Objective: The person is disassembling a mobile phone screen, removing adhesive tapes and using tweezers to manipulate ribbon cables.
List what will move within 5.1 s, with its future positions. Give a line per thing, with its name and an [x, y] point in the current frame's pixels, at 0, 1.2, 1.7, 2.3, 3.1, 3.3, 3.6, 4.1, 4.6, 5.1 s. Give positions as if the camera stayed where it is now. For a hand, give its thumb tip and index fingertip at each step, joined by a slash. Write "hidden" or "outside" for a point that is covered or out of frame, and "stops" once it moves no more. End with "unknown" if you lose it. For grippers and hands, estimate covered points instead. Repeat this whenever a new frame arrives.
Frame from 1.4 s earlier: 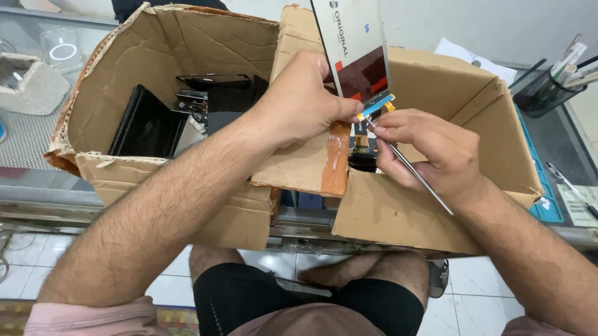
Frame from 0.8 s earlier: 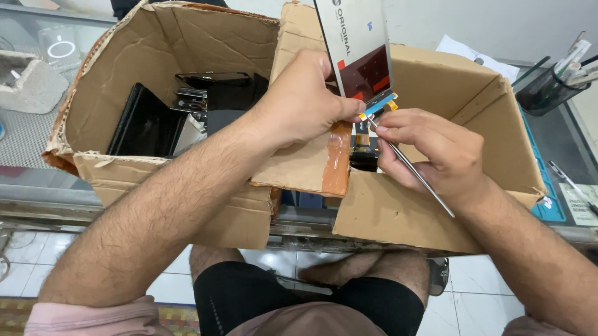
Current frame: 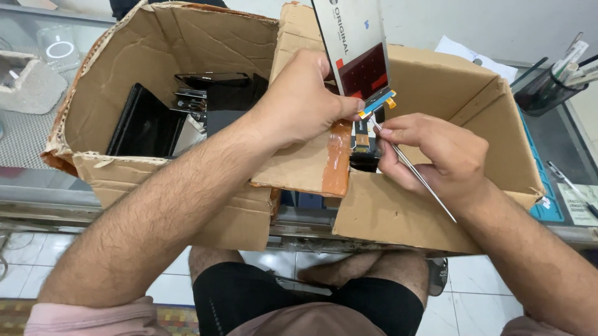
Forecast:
right hand: [386, 135]/[387, 134] [377, 136]/[381, 133] [375, 137]/[384, 138] [378, 135]/[381, 130] [376, 137]/[382, 138] stops

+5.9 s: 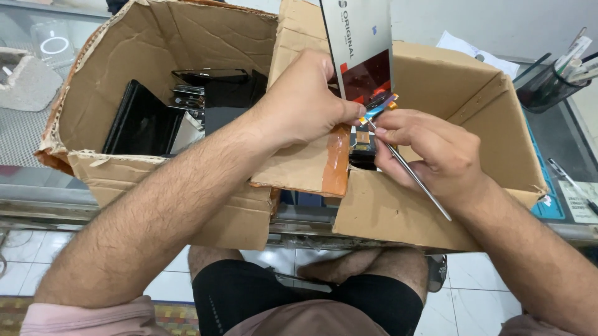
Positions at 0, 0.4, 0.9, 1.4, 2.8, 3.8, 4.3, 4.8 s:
phone screen panel with ribbon cable: [359, 43] [367, 38] [380, 43] [406, 48] [349, 153] [345, 155] [349, 157] [351, 156]
metal tweezers: [408, 169] [463, 137] [476, 108] outside [452, 123] [438, 128] [457, 112] [464, 114]
left hand: [366, 111]/[369, 108] [366, 101]/[362, 107] [387, 87]/[366, 112] [305, 3]/[377, 23] [372, 67]/[389, 75] [369, 69]/[386, 84] [372, 72]/[394, 75] [379, 71]/[395, 77]
right hand: [376, 138]/[386, 138] [432, 93]/[425, 94] [404, 100]/[428, 89] [517, 12]/outside [402, 87]/[408, 82] [395, 94]/[393, 94] [403, 81]/[413, 75] [405, 87]/[410, 80]

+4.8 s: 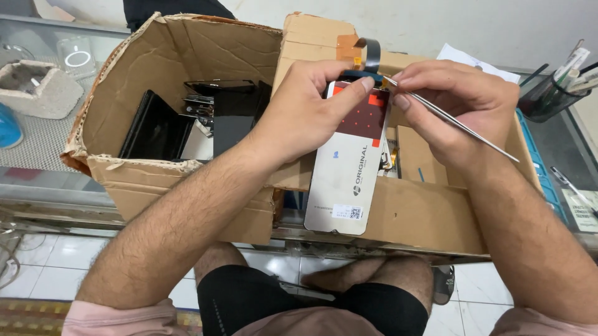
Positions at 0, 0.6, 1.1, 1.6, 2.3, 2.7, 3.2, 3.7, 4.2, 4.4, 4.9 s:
metal tweezers: [450, 119] [454, 114] [453, 111] [452, 111] [450, 112] [452, 109] [455, 111] [457, 105] [456, 103] [457, 102] [450, 113]
left hand: [371, 80]/[386, 86] [371, 80]/[389, 79] [368, 79]/[386, 83] [368, 82]/[383, 91] [368, 83]/[384, 92] [369, 83]/[383, 93] [368, 83]/[384, 93] [368, 84]/[383, 95] [368, 85]/[384, 91] [368, 87]/[383, 99] [364, 90]/[377, 106]
right hand: [396, 94]/[400, 88] [396, 96]/[403, 85] [396, 96]/[404, 85] [392, 97]/[400, 86] [396, 98]/[400, 90] [392, 98]/[402, 88] [394, 97]/[403, 89] [393, 100]/[402, 85] [391, 99]/[400, 87] [390, 100]/[398, 88] [379, 101]/[390, 92]

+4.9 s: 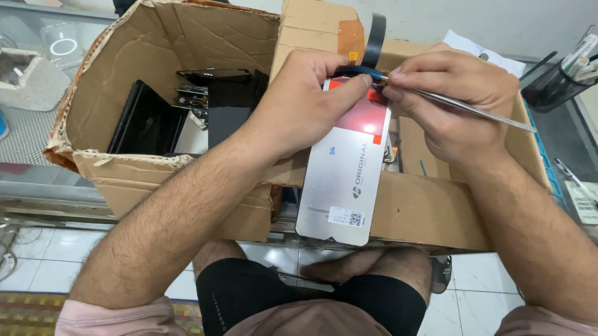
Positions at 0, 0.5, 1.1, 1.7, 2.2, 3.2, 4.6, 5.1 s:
phone screen panel with ribbon cable: [344, 160] [345, 160] [345, 158] [349, 159] [352, 159] [352, 153] [346, 147] [349, 127]
metal tweezers: [459, 105] [463, 103] [469, 98] [467, 94] [522, 65] [579, 93] hidden hidden
blue adhesive backing strip: [362, 71] [362, 71] [362, 71] [364, 73] [414, 37] [519, 136] hidden hidden
left hand: [367, 79]/[381, 96] [369, 80]/[385, 92] [358, 81]/[382, 96] [371, 82]/[389, 87] [371, 83]/[390, 88] [363, 86]/[384, 90] [378, 81]/[382, 75] [353, 36]/[379, 43]
right hand: [383, 91]/[394, 82] [392, 80]/[406, 74] [398, 83]/[405, 74] [397, 79]/[397, 77] [467, 57]/[466, 45] [537, 115]/[531, 127] [525, 62]/[516, 62] [409, 99]/[407, 98]

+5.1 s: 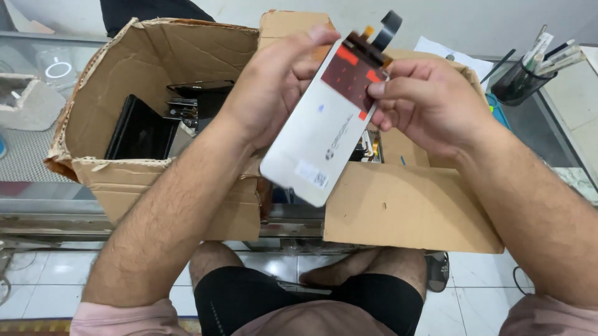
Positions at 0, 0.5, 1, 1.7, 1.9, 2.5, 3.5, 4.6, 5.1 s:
phone screen panel with ribbon cable: [322, 121] [334, 23] [326, 30] [350, 50] [354, 51] [349, 51] [347, 46] [342, 43] [340, 45]
red protective film: [350, 79] [350, 79] [350, 79] [350, 79] [350, 79] [345, 92] [350, 93] [564, 82] outside
left hand: [314, 40]/[342, 47] [352, 73]/[366, 60] [313, 37]/[317, 15] [323, 49]/[339, 21] [326, 50]/[344, 23] [327, 54]/[349, 32] [325, 59]/[338, 21] [326, 60]/[330, 18] [325, 60]/[328, 14]
right hand: [373, 93]/[371, 93] [385, 64]/[374, 48] [385, 102]/[403, 47] [397, 99]/[389, 65] [351, 91]/[354, 59] [333, 83]/[330, 68] [374, 85]/[368, 88] [540, 85]/[530, 78] [579, 168]/[569, 165]

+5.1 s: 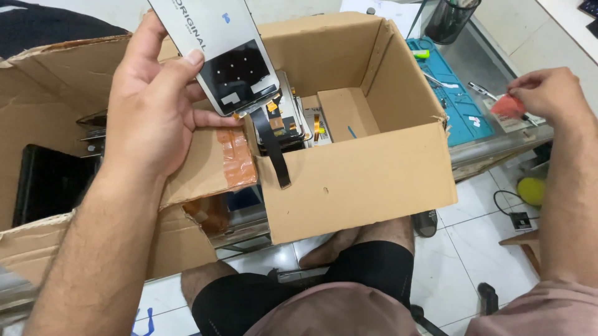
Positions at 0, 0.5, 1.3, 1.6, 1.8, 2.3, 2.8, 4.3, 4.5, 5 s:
phone screen panel with ribbon cable: [215, 35] [225, 36] [226, 46] [236, 47] [239, 47] [244, 47] [245, 44] [231, 38] [237, 42] [239, 44]
red protective film: [508, 107] [443, 120] stops
left hand: [200, 58]/[189, 3] [207, 61]/[198, 10] [218, 70]/[199, 4] [223, 75]/[208, 8] [225, 76]/[208, 8] [251, 111]/[205, 7] [257, 121]/[209, 10] [247, 97]/[227, 45] [256, 104]/[231, 50] [248, 96]/[228, 44]

